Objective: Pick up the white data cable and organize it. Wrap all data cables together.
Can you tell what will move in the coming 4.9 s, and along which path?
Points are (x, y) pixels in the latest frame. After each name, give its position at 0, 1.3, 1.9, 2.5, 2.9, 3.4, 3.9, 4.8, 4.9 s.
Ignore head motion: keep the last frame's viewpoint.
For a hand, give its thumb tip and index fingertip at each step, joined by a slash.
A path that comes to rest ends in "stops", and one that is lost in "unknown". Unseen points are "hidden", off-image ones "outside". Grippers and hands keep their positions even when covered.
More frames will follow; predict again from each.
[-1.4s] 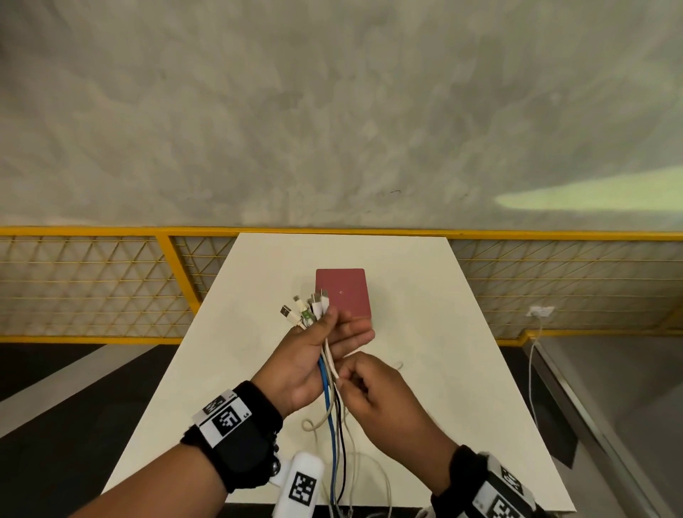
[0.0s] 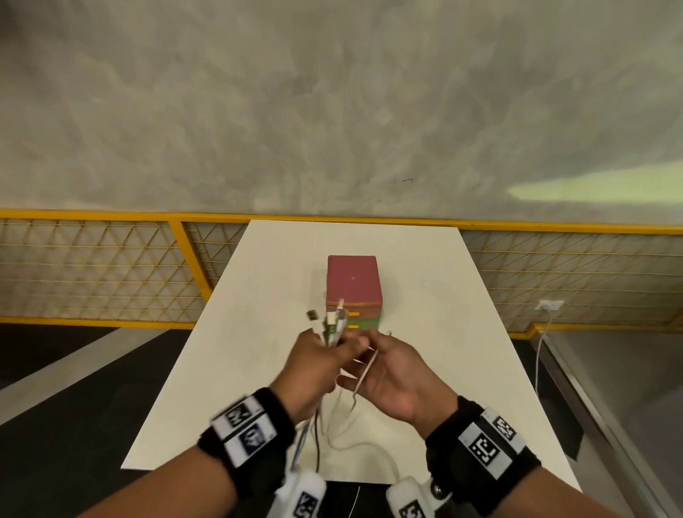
bundle of data cables: (331, 368) (346, 381) (306, 401) (356, 348) (362, 319) (353, 335) (340, 382) (367, 339) (367, 337)
left hand: (361, 343)/(362, 348) (369, 367)/(369, 366) (338, 354)/(331, 363) (387, 275)/(398, 299) (391, 258)/(409, 287) (347, 229)/(383, 275) (385, 350)/(399, 412) (385, 292)/(397, 294) (382, 293)/(398, 293)
right hand: (368, 329)/(345, 335) (366, 339)/(340, 345) (406, 363)/(396, 372) (370, 402)/(371, 346) (350, 339)/(340, 318) (346, 390)/(343, 390) (374, 376)/(377, 380) (361, 350)/(351, 322) (363, 352)/(366, 333)

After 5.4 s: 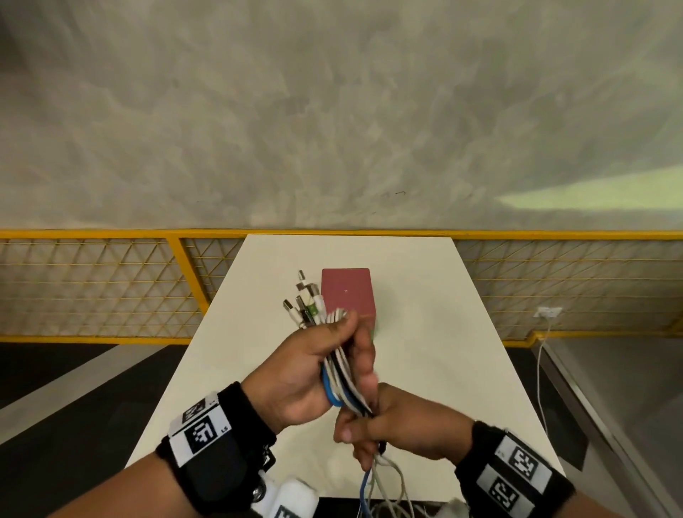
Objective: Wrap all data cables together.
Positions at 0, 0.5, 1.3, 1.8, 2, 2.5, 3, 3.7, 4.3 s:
bundle of data cables: (338, 368) (349, 390) (352, 344) (324, 337) (326, 372) (340, 357) (353, 335) (314, 306) (336, 313)
left hand: (359, 308)/(366, 344) (366, 416)/(341, 431) (363, 308)/(378, 308) (340, 295)/(350, 302) (347, 347)/(360, 366) (348, 374)/(346, 372) (372, 314)/(373, 323) (329, 291)/(329, 289) (359, 317)/(362, 312)
right hand: (337, 434)/(337, 436) (360, 387)/(352, 390) (360, 359)/(335, 308) (346, 419)/(345, 422) (357, 406)/(364, 410) (356, 366)/(360, 364) (351, 361)/(343, 334) (366, 364)/(371, 345) (382, 354)/(376, 384)

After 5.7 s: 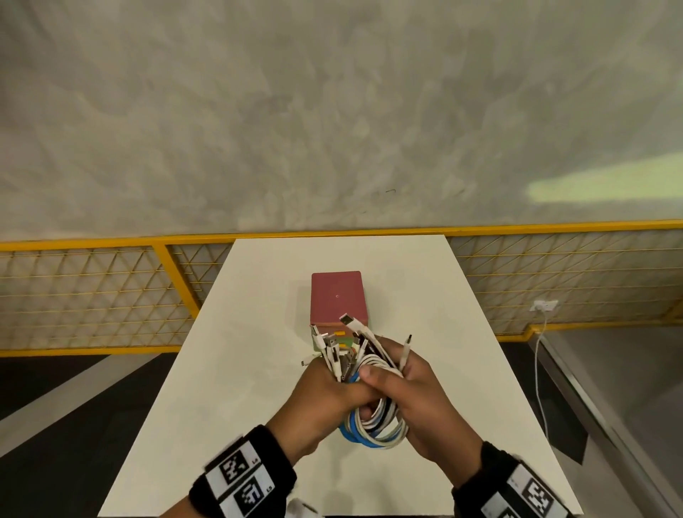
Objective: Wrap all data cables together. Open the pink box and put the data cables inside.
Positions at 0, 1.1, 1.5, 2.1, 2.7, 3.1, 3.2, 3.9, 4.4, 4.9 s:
bundle of data cables: (368, 395) (343, 407) (339, 417) (302, 400) (269, 389) (277, 389) (281, 393) (325, 372) (342, 355) (339, 360)
pink box drawer: (337, 331) (337, 331) (337, 331) (337, 331) (338, 332) (341, 341) (341, 346) (344, 345) (344, 357) (344, 357)
left hand: (381, 384)/(384, 375) (359, 394)/(369, 373) (350, 405)/(359, 381) (308, 391)/(322, 379) (276, 385)/(292, 374) (282, 381)/(297, 372) (285, 384)/(302, 375) (327, 360)/(336, 362) (349, 342)/(347, 341) (327, 340)/(329, 335)
right hand: (360, 369)/(352, 346) (345, 360)/(336, 349) (333, 351)/(347, 328) (336, 325)/(332, 336) (335, 330)/(333, 337) (336, 348)/(334, 353) (337, 359)/(334, 363) (352, 349)/(340, 352) (361, 344)/(349, 347) (361, 347)/(356, 354)

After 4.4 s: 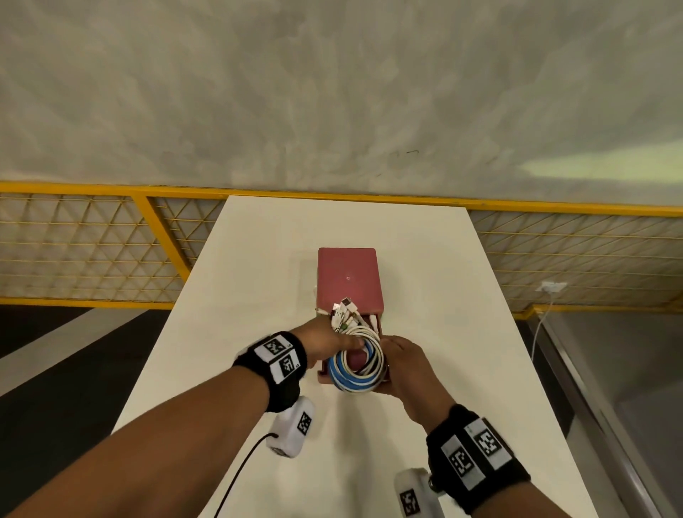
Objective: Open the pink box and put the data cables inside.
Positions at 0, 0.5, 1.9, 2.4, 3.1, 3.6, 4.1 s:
bundle of data cables: (355, 356) (350, 358) (354, 340) (353, 339) (351, 338) (349, 329) hidden
pink box drawer: (355, 355) (355, 355) (355, 355) (355, 355) (355, 355) (349, 338) (350, 321)
left hand: (364, 340)/(361, 336) (337, 333)/(338, 324) (348, 371)/(358, 334) (350, 363)/(343, 325) (327, 377)/(342, 339) (335, 353)/(297, 302) (325, 322)/(325, 306)
right hand: (379, 345)/(365, 347) (378, 346)/(371, 353) (360, 355)/(362, 326) (353, 357)/(362, 335) (363, 378)/(368, 334) (361, 358)/(372, 310) (367, 322)/(370, 309)

